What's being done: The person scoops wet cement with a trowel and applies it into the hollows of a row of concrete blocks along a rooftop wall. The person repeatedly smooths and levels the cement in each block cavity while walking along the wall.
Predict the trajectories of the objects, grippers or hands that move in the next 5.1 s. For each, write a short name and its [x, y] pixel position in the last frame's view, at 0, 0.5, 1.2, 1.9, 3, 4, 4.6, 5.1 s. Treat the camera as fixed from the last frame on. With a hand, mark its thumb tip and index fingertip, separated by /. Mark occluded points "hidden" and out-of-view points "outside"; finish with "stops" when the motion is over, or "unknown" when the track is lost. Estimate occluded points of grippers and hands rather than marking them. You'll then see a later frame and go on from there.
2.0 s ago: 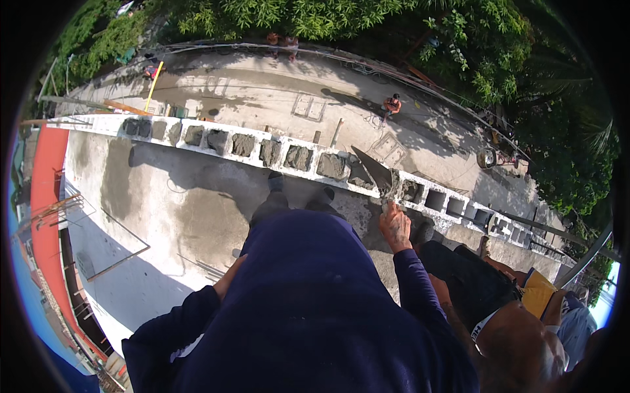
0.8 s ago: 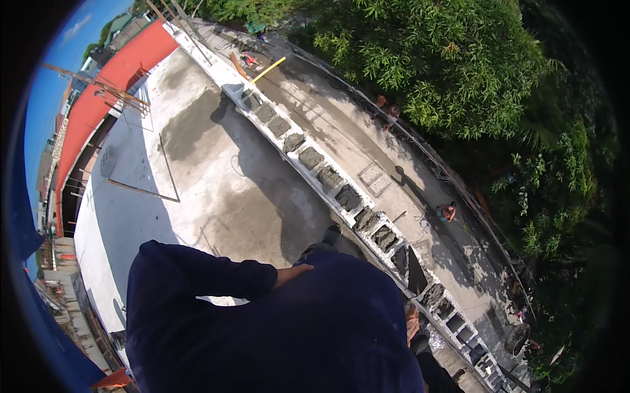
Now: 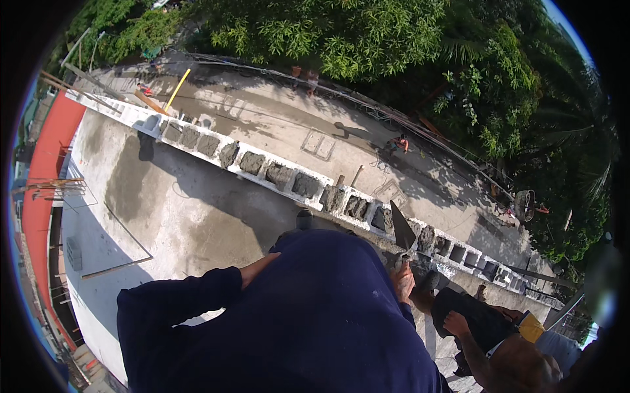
pointed metal trowel with pale handle: [404, 234] [402, 254] [396, 256] [395, 261] [390, 263] [365, 307] [344, 292] [308, 301]
left hand: [282, 252]/[294, 261] [271, 250]/[277, 255] [269, 249]/[275, 256] [269, 250]/[277, 262] [263, 244]/[264, 251] [263, 272]/[261, 274] [215, 257]/[220, 262] [207, 235]/[208, 241]
right hand: [396, 270]/[404, 262] [385, 280]/[397, 275] [376, 283]/[387, 278] [374, 286]/[387, 282] [362, 288]/[374, 285] [337, 324]/[347, 322] [312, 306]/[323, 309] [279, 305]/[286, 309]

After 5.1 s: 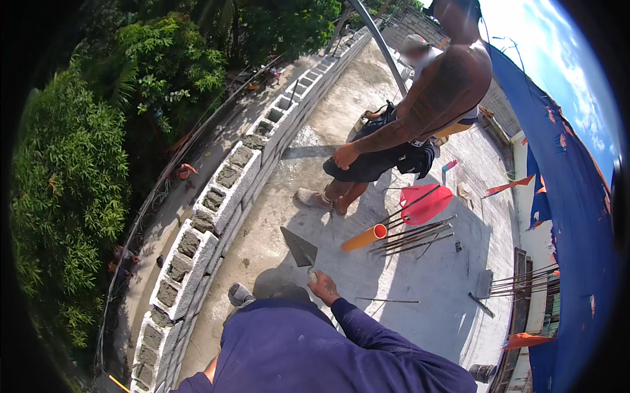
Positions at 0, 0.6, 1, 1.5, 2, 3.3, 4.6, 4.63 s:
pointed metal trowel with pale handle: [303, 253] [346, 325] [352, 337] [320, 305] [305, 296] [335, 309] [342, 292] [341, 289]
left hand: [224, 342]/[235, 345] [246, 372]/[256, 378] [244, 360]/[256, 368] [204, 368]/[222, 373] [204, 359]/[219, 370] [236, 359]/[253, 364] [235, 295]/[248, 310] [234, 292]/[247, 308]
right hand: [309, 282]/[314, 275] [345, 345]/[349, 343] [348, 355]/[352, 354] [320, 330]/[326, 326] [309, 326]/[317, 317] [334, 331]/[339, 330] [340, 312]/[343, 311] [339, 309]/[342, 308]

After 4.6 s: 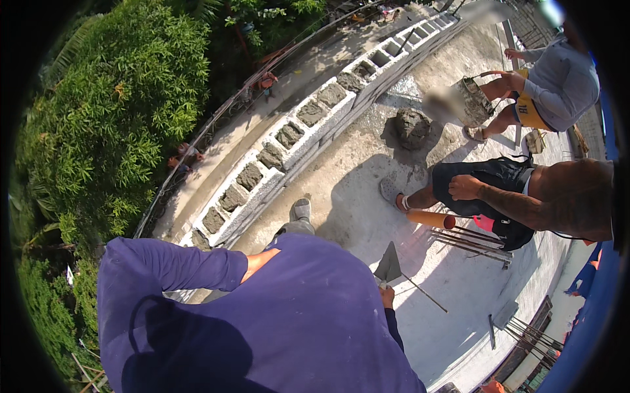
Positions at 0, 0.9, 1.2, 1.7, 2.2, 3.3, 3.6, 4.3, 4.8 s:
pointed metal trowel with pale handle: [388, 267] [395, 190] [404, 174] [410, 151] [406, 142] [402, 142] [413, 153] [385, 71] [374, 75]
left hand: [281, 251]/[289, 266] [307, 229]/[318, 249] [324, 204]/[312, 198] [350, 205]/[341, 195] [350, 196]/[341, 189] [358, 188]/[351, 181] [359, 193]/[349, 188] [295, 213]/[287, 213] [297, 203]/[291, 203]
right hand: [376, 287]/[379, 286] [394, 214]/[397, 217] [406, 198]/[409, 200] [408, 170]/[413, 167] [400, 157]/[403, 157] [402, 156]/[402, 157] [419, 167]/[419, 168] [377, 76]/[374, 82] [341, 87]/[353, 91]

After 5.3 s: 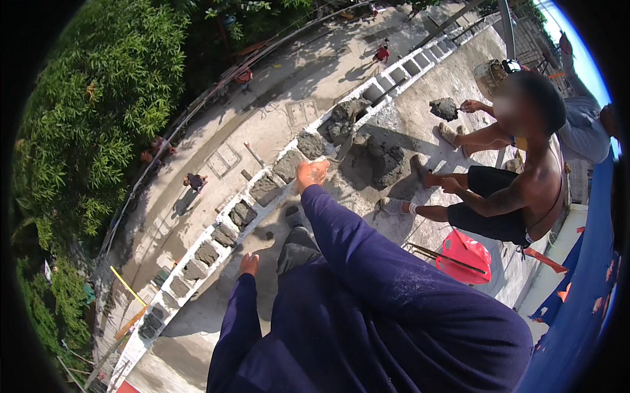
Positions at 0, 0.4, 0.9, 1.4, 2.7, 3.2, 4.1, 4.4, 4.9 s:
pointed metal trowel with pale handle: [341, 149] [345, 142] [366, 110] [361, 126] [373, 135] [357, 151] [376, 138] [380, 143] [343, 154]
left hand: [254, 256]/[248, 251] [258, 258]/[252, 254] [262, 247]/[256, 246] [304, 238]/[296, 238] [268, 261]/[265, 261] [294, 262]/[289, 262] [291, 240]/[283, 241] [296, 243]/[288, 243] [296, 251]/[289, 252]
right hand: [305, 163]/[320, 162] [318, 167]/[332, 163] [382, 138]/[383, 135] [390, 149]/[384, 139] [393, 167]/[399, 158] [386, 165]/[385, 159] [402, 147]/[406, 150] [403, 152]/[407, 155] [364, 159]/[367, 164]

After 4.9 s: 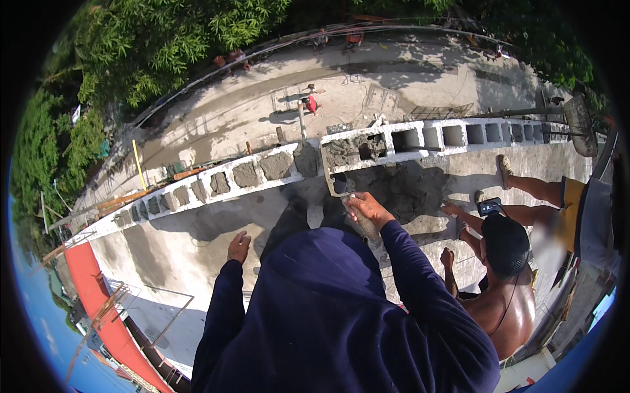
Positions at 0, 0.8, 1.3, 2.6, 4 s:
pointed metal trowel with pale handle: [333, 184] [378, 181] [359, 179] [387, 218] [380, 204]
left hand: [249, 237]/[246, 232] [244, 220]/[242, 213] [219, 218]/[218, 212] [280, 233]/[281, 225] [285, 228]/[286, 223]
right hand: [349, 201]/[350, 207] [378, 206]/[377, 211] [364, 189]/[361, 199] [371, 224]/[372, 225] [366, 210]/[367, 211]

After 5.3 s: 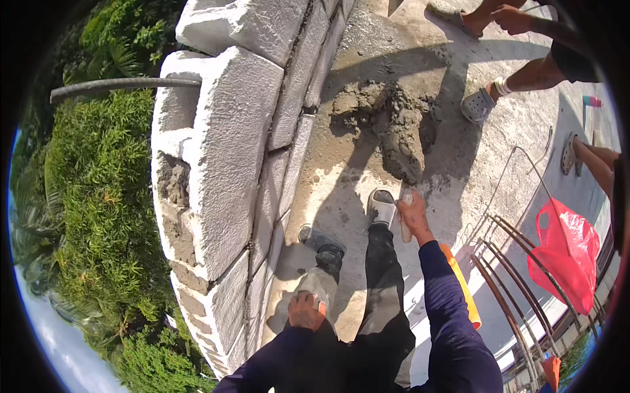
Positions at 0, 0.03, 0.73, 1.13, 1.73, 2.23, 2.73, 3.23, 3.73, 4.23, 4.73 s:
pointed metal trowel with pale handle: [405, 172] [407, 174] [240, 290] [148, 179] [131, 193] [102, 249] [177, 171] [183, 220] [207, 240] [210, 210] [154, 154]
left hand: [322, 305]/[314, 296] [322, 305]/[314, 295] [273, 339]/[270, 328] [270, 353]/[269, 342] [240, 349]/[238, 339] [241, 337]/[240, 327] [247, 316]/[247, 306] [270, 319]/[268, 312] [249, 314]/[251, 308] [230, 314]/[230, 302] [234, 327]/[234, 317]
right hand: [397, 199]/[399, 198] [400, 210]/[402, 208] [262, 336]/[268, 329] [157, 228]/[164, 223] [147, 231]/[152, 242] [137, 291]/[146, 298] [255, 269]/[267, 244] [251, 282]/[253, 262] [254, 281]/[280, 265] [243, 240]/[268, 236] [180, 202]/[188, 209]

